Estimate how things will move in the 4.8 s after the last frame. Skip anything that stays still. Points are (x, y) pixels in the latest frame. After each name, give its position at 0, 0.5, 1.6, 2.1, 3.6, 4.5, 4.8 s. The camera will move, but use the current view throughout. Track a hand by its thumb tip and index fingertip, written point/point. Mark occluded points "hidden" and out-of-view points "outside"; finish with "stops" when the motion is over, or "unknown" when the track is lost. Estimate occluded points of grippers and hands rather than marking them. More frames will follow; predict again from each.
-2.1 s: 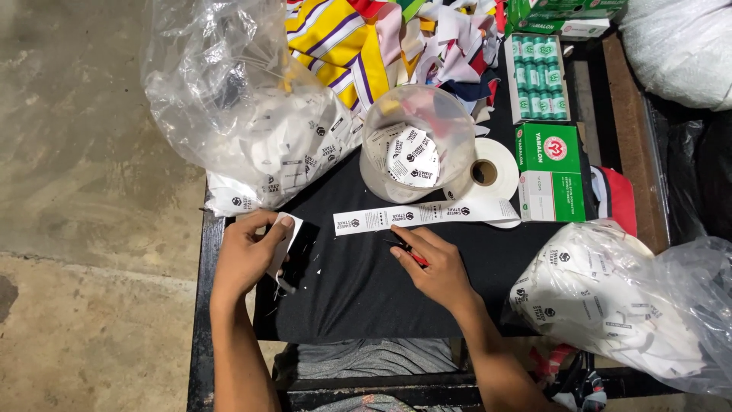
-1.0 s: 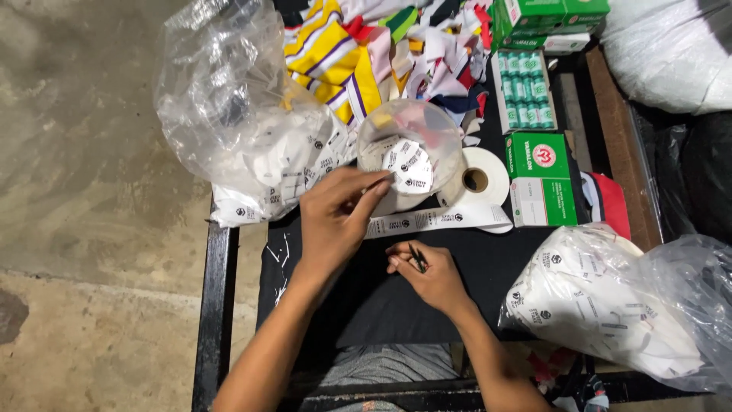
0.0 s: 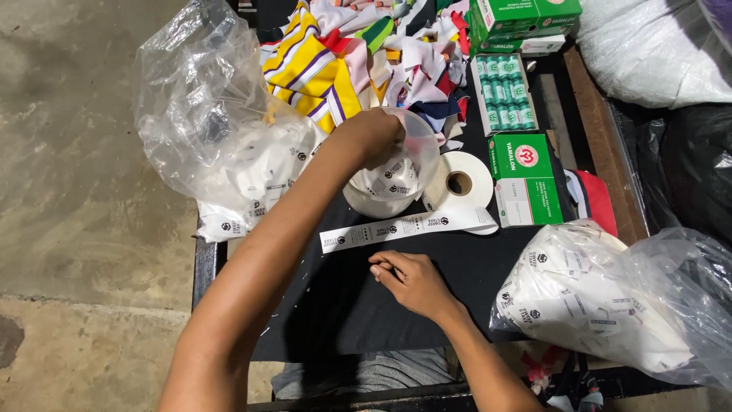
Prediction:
white printed label ribbon: (403, 228) (403, 228) (403, 228) (400, 227) (395, 234) (373, 233) (369, 234)
red and green thread snips: (392, 270) (391, 270) (394, 270) (419, 252) (431, 244) (410, 259) (411, 260)
left hand: (395, 154)/(396, 144) (404, 163)/(400, 149) (404, 159)/(405, 155) (345, 237)/(349, 227) (375, 268)/(384, 250) (375, 267)/(360, 242) (373, 270)/(369, 244)
right hand: (375, 268)/(367, 261) (374, 268)/(366, 264) (376, 269)/(368, 262) (401, 246)/(394, 244) (404, 246)/(405, 240) (383, 265)/(381, 256) (387, 263)/(380, 258)

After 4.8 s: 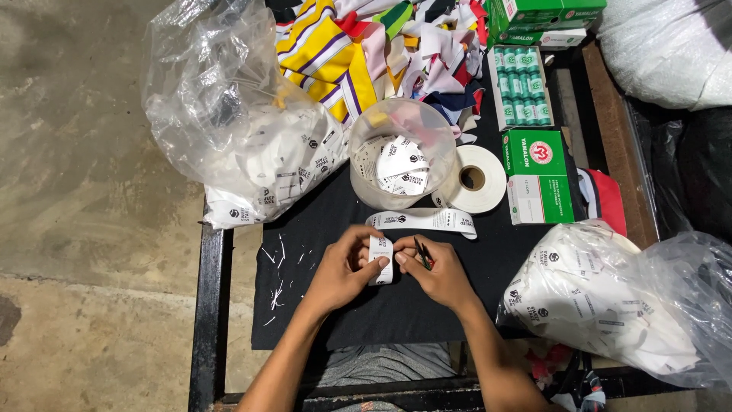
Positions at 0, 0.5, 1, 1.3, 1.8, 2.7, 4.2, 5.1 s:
red and green thread snips: (423, 253) (415, 255) (409, 259) (405, 261) (399, 265) (399, 264) hidden hidden
left hand: (383, 262)/(380, 235) (383, 259)/(385, 242) (381, 263)/(385, 241) (383, 267)/(390, 246) (385, 270)/(393, 251) stops

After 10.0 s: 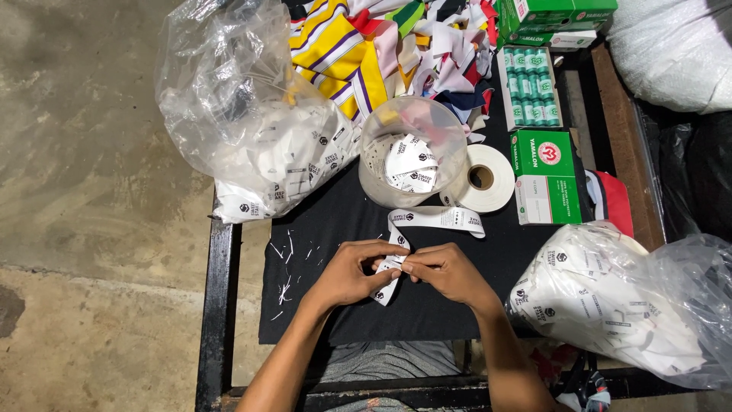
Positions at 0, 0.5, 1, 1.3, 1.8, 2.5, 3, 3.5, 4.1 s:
left hand: (397, 272)/(407, 253) (396, 271)/(407, 253) (397, 274)/(408, 253) (400, 273)/(409, 252) (400, 274)/(409, 254) (401, 278)/(412, 255) (402, 277)/(413, 255) (402, 278)/(414, 254) (382, 274)/(385, 217)
right hand: (406, 265)/(393, 261) (407, 264)/(393, 261) (407, 264)/(393, 260) (407, 265)/(392, 260) (408, 266)/(395, 268) (407, 266)/(395, 270) (406, 267)/(396, 271) (405, 267)/(394, 269) (413, 266)/(404, 251)

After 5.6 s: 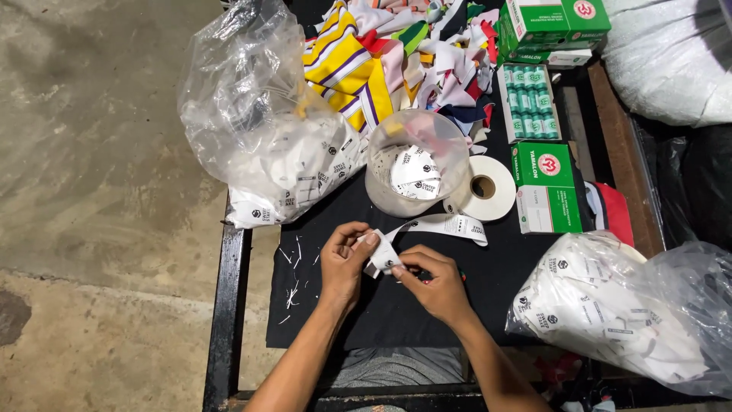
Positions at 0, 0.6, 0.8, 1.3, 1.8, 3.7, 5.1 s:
white printed label ribbon: (417, 224) (417, 224) (417, 224) (417, 224) (417, 224) (417, 224) (409, 238)
cut white printed label: (383, 253) (402, 244) (398, 245) (407, 259) (422, 145) (416, 171) hidden
left hand: (373, 234)/(365, 225) (377, 236)/(379, 226) (372, 234)/(374, 226) (395, 259)/(401, 254) (416, 156)/(418, 132) unknown
right hand: (394, 269)/(390, 263) (420, 250)/(416, 240) (419, 248)/(414, 240) (419, 255)/(409, 250) (422, 250)/(411, 247) (412, 258)/(403, 256) (420, 255)/(403, 254)

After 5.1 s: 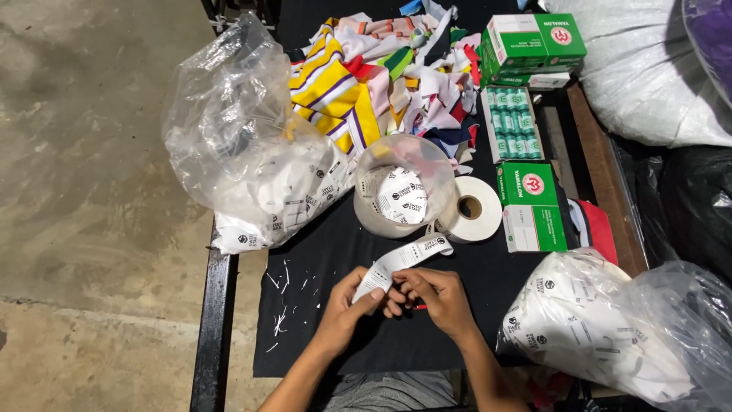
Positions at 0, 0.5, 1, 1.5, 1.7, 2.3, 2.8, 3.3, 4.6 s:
white printed label ribbon: (398, 260) (398, 259) (396, 265) (387, 265) (392, 266) (391, 267) (376, 263) (377, 261) (386, 264)
red and green thread snips: (416, 302) (416, 302) (416, 302) (416, 302) (416, 302) (416, 302) (404, 306) (416, 309) (404, 290)
left hand: (383, 290)/(386, 286) (385, 302)/(385, 298) (390, 305)/(392, 286) (394, 299)/(401, 300) (395, 300)/(398, 304) (387, 291)/(388, 295) (374, 280)/(352, 274) (378, 280)/(382, 268) (383, 294)/(389, 272)
right hand: (409, 277)/(393, 276) (404, 280)/(392, 268) (414, 275)/(405, 262) (404, 287)/(391, 266) (406, 286)/(389, 277) (401, 294)/(390, 277) (388, 315)/(392, 297) (399, 314)/(409, 310) (404, 300)/(396, 286)

